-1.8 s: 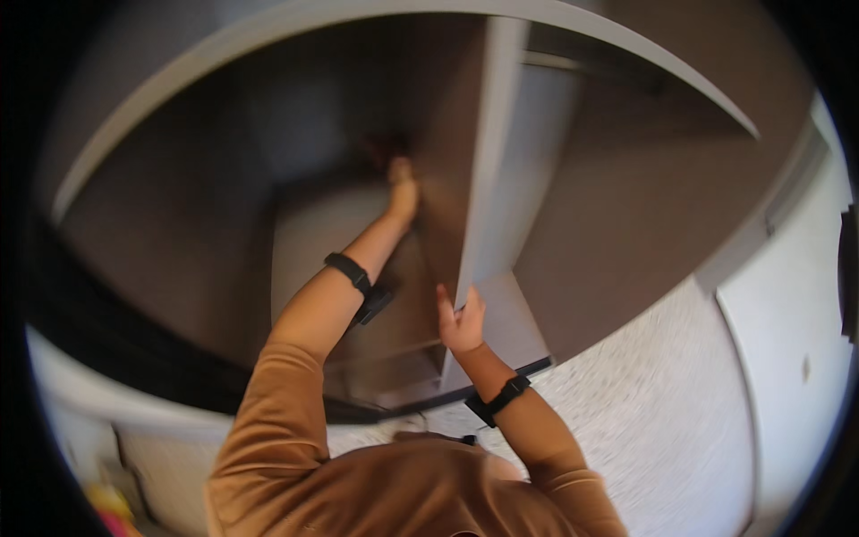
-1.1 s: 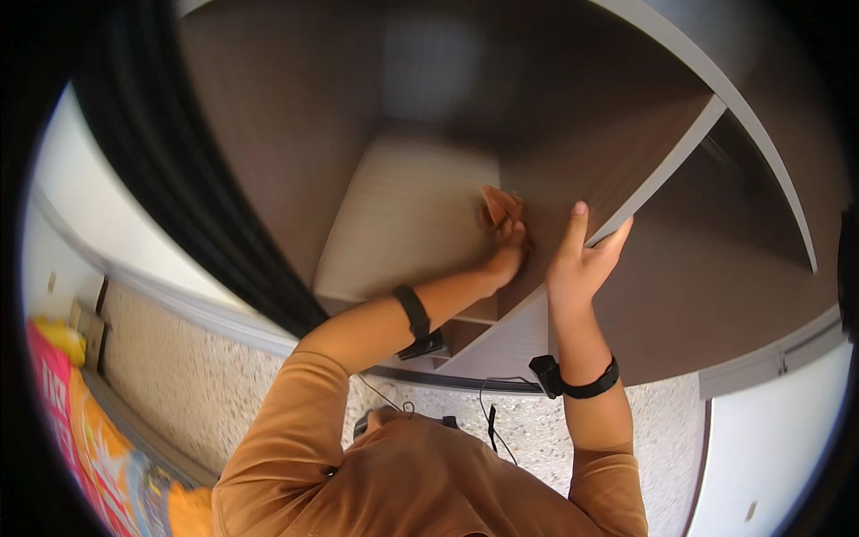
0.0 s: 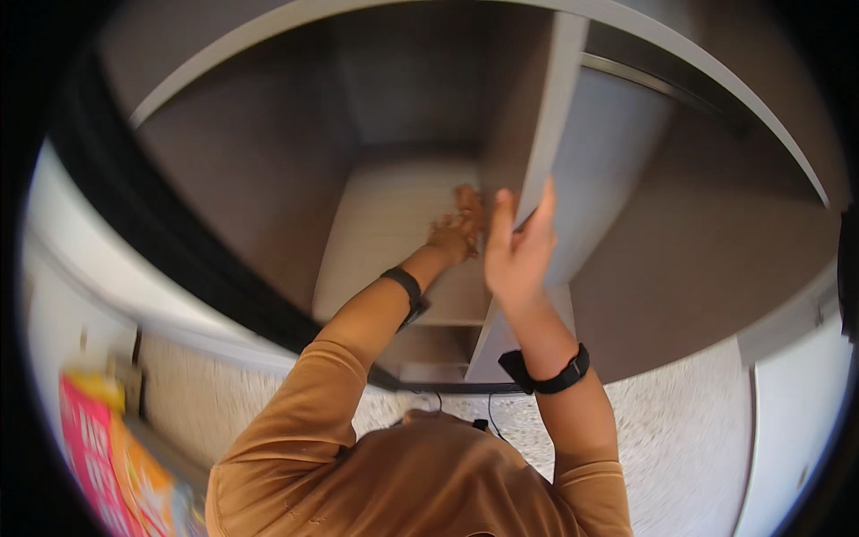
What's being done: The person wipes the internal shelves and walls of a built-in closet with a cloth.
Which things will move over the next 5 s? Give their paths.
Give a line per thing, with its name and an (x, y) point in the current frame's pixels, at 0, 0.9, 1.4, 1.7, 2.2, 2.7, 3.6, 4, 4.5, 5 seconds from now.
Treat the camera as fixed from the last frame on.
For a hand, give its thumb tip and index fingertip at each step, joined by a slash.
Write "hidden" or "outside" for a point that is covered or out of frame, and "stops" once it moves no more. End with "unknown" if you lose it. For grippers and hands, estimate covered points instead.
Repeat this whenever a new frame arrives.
brown cleaning cloth: (467, 212) (405, 404) (341, 444) (268, 219) (243, 116) (262, 164) (300, 240) (342, 232) (371, 164) (357, 108)
left hand: (477, 249)/(473, 216) (401, 415)/(406, 404) (314, 396)/(322, 387) (237, 271)/(234, 244) (222, 293)/(221, 260) (231, 270)/(231, 233) (260, 303)/(267, 287) (268, 308)/(276, 293) (272, 324)/(271, 327) (272, 309)/(274, 311)
right hand: (503, 194)/(530, 165) (469, 333)/(480, 292) (318, 417)/(313, 361) (272, 198)/(296, 140) (238, 80)/(243, 49) (358, 55)/(361, 52) (285, 243)/(292, 223) (333, 229)/(324, 229) (362, 147)/(366, 158) (349, 93)/(352, 84)

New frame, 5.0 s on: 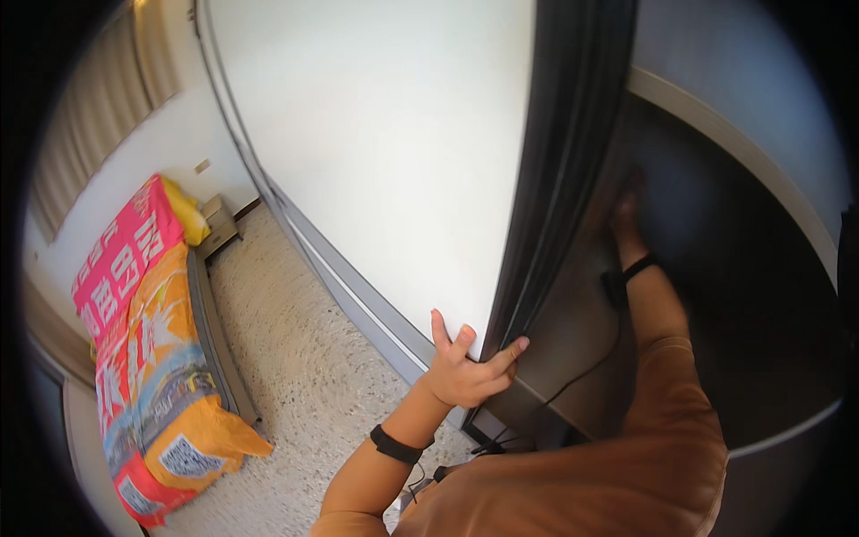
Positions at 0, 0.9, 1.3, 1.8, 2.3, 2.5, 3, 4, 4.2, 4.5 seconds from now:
brown cleaning cloth: (628, 195) (559, 305) (535, 337) (545, 324) (584, 270) (594, 255) (589, 313) (526, 534) (510, 521) (513, 398)
left hand: (501, 356)/(504, 361) (508, 371)/(506, 367) (505, 364)/(506, 365) (504, 371)/(494, 369) (495, 372)/(484, 380) (495, 372)/(482, 384) (503, 365)/(493, 377) (524, 496)/(539, 475) (507, 503)/(518, 493) (502, 409)/(506, 394)
right hand: (631, 177)/(633, 168) (547, 315)/(563, 285) (543, 326)/(561, 302) (539, 322)/(555, 301) (583, 259)/(589, 248) (591, 243)/(598, 237) (613, 210)/(607, 206) (546, 531)/(562, 501) (544, 525)/(550, 500) (678, 515)/(690, 493)

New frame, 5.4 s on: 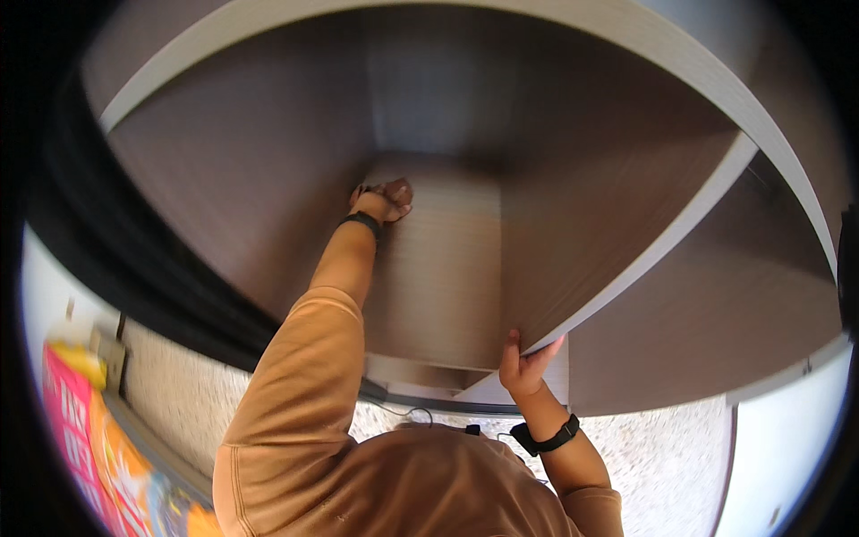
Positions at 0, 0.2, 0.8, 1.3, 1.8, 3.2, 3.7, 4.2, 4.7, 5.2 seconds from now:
brown cleaning cloth: (387, 196) (392, 166) (411, 200) (393, 304) (410, 259) (449, 280) (458, 318) (471, 227) (463, 188) (465, 242)
left hand: (408, 208)/(396, 190) (398, 173)/(397, 167) (424, 206)/(420, 187) (421, 319)/(410, 287) (441, 273)/(429, 245) (480, 314)/(477, 276) (482, 347)/(481, 306) (493, 244)/(486, 218) (480, 194)/(480, 181) (484, 270)/(482, 233)
right hand: (512, 335)/(544, 310) (504, 333)/(541, 312) (496, 330)/(534, 310) (498, 319)/(540, 280) (506, 325)/(540, 294) (495, 339)/(532, 316) (494, 330)/(526, 302) (504, 341)/(523, 328) (489, 343)/(501, 338) (491, 339)/(506, 318)

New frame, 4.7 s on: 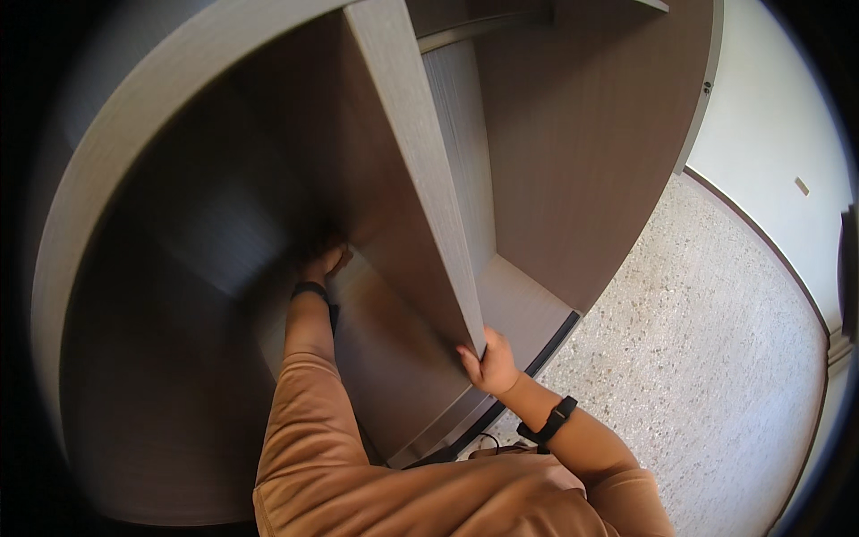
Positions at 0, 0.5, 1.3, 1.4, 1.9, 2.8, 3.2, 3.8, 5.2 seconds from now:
brown cleaning cloth: (329, 250) (366, 293) (418, 407) (390, 424) (373, 449) (389, 472) (468, 427) (455, 373) (440, 332)
left hand: (346, 241)/(336, 231) (401, 295)/(372, 269) (455, 396)/(423, 369) (436, 414)/(401, 385) (401, 444)/(387, 428) (377, 450)/(368, 458) (448, 416)/(450, 395) (451, 352)/(462, 330) (428, 316)/(409, 287)
right hand: (459, 346)/(464, 333) (459, 341)/(451, 315) (445, 334)/(441, 294) (456, 326)/(460, 286) (475, 318)/(499, 283) unknown

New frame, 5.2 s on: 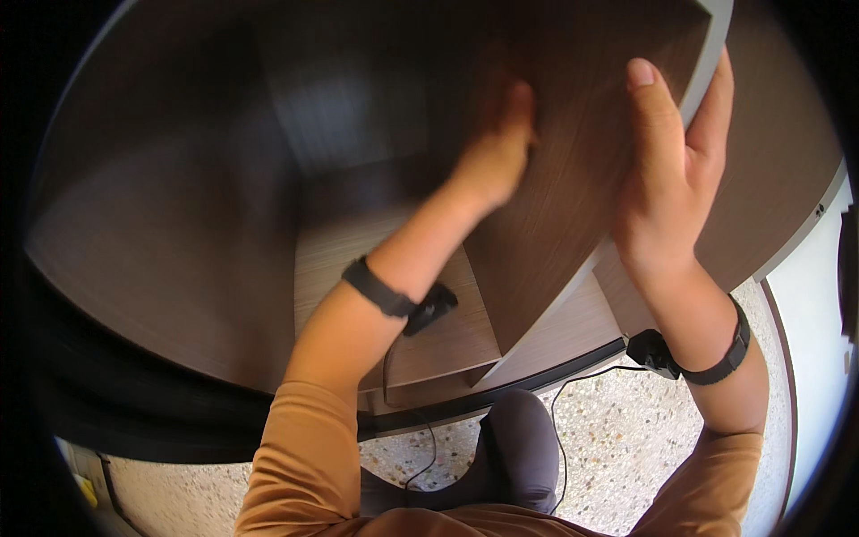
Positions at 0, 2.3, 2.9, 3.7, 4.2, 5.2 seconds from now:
brown cleaning cloth: (517, 114) (446, 241) (405, 356) (401, 194) (356, 187) (323, 301)
left hand: (505, 87)/(487, 64) (464, 250)/(446, 228) (395, 341)/(358, 302) (338, 350)/(325, 324) (337, 355)/(324, 332) (350, 398)/(330, 373)
right hand: (647, 72)/(673, 24) (669, 75)/outside (440, 374)/(429, 338) (407, 199)/(397, 186) (374, 196)/(360, 183) (340, 336)/(318, 308)

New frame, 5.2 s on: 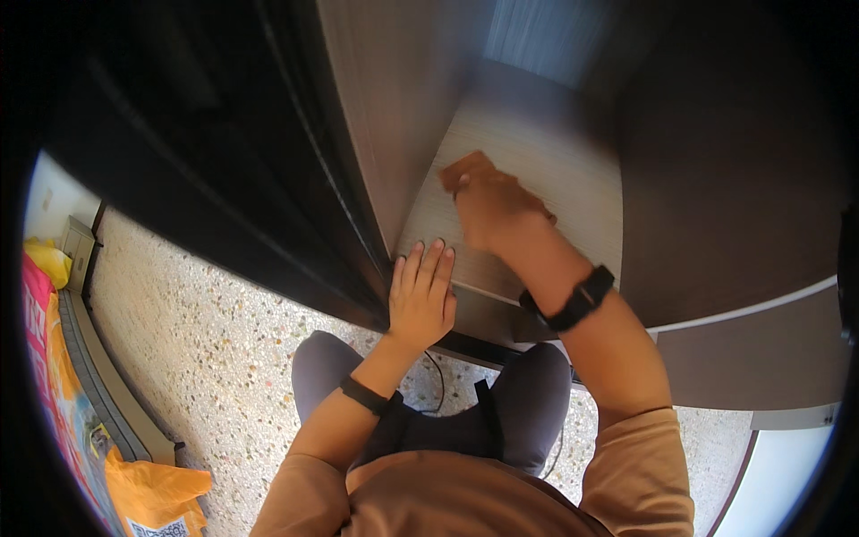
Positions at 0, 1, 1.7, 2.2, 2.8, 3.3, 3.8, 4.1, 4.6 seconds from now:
brown cleaning cloth: (476, 177) (493, 88) (443, 222) (428, 194) (470, 106) (480, 76) (489, 61) (481, 64) (450, 58)
left hand: (446, 288)/(448, 250) (462, 275)/(456, 259) (391, 317)/(414, 260) (337, 255)/(377, 210) (338, 272)/(358, 227) (314, 287)/(334, 242) (383, 314)/(344, 241) (372, 271)/(341, 230) (335, 247)/(369, 210)
right hand: (476, 221)/(465, 181) (493, 107)/(491, 85) (472, 261)/(452, 218) (432, 195)/(437, 157) (469, 99)/(465, 93) (474, 73)/(482, 56) (479, 72)/(495, 58) (475, 77)/(488, 59) (449, 68)/(451, 32)

